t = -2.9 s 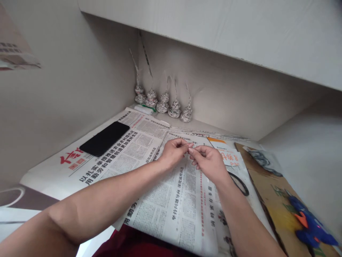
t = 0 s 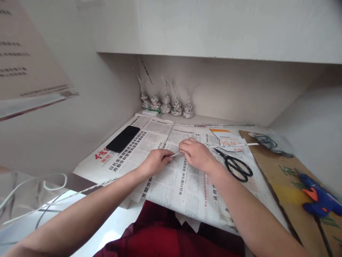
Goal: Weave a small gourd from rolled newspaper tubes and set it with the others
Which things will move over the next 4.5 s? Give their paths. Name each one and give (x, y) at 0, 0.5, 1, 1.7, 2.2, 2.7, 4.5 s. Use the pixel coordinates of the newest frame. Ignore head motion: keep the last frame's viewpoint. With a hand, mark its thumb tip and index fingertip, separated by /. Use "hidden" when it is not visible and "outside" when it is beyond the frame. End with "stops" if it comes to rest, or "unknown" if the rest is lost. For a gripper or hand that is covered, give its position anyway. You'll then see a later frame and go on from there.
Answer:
long rolled newspaper tube: (110, 182) (172, 163) (177, 188) (185, 200) (183, 203) (184, 203) (200, 191)
long rolled newspaper tube: (222, 146) (232, 146) (268, 179) (301, 196) (297, 189) (289, 198) (211, 241)
left hand: (172, 158)/(176, 157) (169, 170)/(172, 168) (175, 193)/(177, 192) (183, 205)/(185, 203) (183, 209)/(183, 204) (182, 209)/(182, 206) (198, 198)/(201, 199)
right hand: (183, 150)/(182, 154) (187, 145)/(183, 148) (207, 181)/(195, 178) (213, 206)/(199, 204) (209, 212)/(196, 208) (206, 211)/(197, 213) unknown

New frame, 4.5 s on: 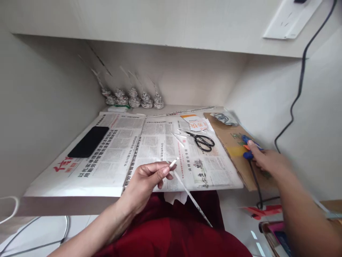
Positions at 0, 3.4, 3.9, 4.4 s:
long rolled newspaper tube: (172, 163) (165, 181) (165, 177) (164, 176)
blue hot glue gun: hidden (219, 166) (226, 155) (246, 143)
left hand: (170, 169)/(174, 170) (162, 184)/(167, 184) (161, 180)/(167, 181) (160, 180)/(164, 181)

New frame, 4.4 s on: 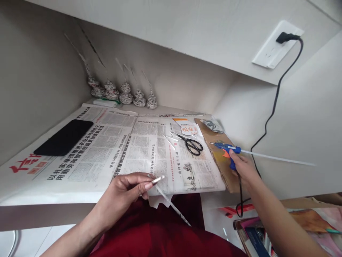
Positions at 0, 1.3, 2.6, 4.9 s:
right hand: (228, 151)/(230, 159) (224, 151)/(222, 149) (225, 161)/(227, 165) (224, 157)/(225, 159)

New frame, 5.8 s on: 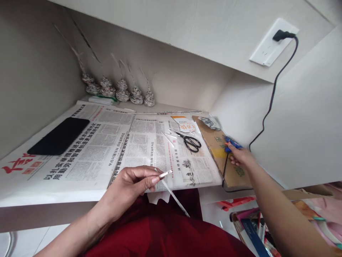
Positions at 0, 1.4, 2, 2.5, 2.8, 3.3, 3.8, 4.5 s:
long rolled newspaper tube: (164, 174) (155, 176) (155, 178) (154, 179) (154, 181) (154, 181) (156, 182) (158, 182)
long rolled newspaper tube: (176, 199) (224, 172) (225, 169) (222, 150) (222, 150) (224, 153) (222, 153) (222, 157)
left hand: (159, 179)/(163, 177) (151, 181)/(154, 179) (152, 182)/(154, 181) (151, 183)/(154, 183) (152, 184)/(154, 184) (152, 184)/(154, 182) (153, 186)/(155, 184) (156, 184)/(157, 183)

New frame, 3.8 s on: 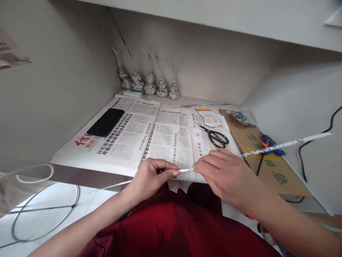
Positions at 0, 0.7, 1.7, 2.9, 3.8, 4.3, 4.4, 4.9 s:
long rolled newspaper tube: (181, 171) (183, 170) (177, 159) (115, 137) (138, 129) (137, 122) (136, 122) (137, 119)
long rolled newspaper tube: (263, 150) (262, 155) (249, 132) (233, 110) (220, 110) (223, 111) stops
left hand: (178, 173)/(180, 172) (181, 172)/(182, 171) (185, 160)/(182, 160) (186, 116)/(185, 120) (184, 120)/(183, 122) stops
right hand: (204, 168)/(198, 173) (202, 172)/(196, 172) (184, 155)/(182, 155) (206, 112)/(201, 114) (208, 110)/(203, 115) (210, 109)/(204, 116) (210, 109)/(205, 116) (214, 109)/(209, 115)

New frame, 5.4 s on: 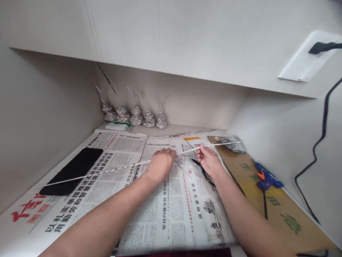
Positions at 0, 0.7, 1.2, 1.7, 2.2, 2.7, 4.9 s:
long rolled newspaper tube: (110, 171) (115, 168) (132, 137) (131, 143) stops
long rolled newspaper tube: (209, 146) (211, 140) (186, 134) stops
left hand: (176, 157)/(173, 158) (178, 157)/(183, 148) (178, 161)/(181, 158) (182, 168)/(186, 160) (182, 171)/(184, 170) stops
right hand: (200, 145)/(198, 147) (196, 136)/(198, 143) (204, 127)/(206, 133) (259, 177)/(270, 186) (262, 180)/(265, 180) (248, 165)/(246, 167) outside

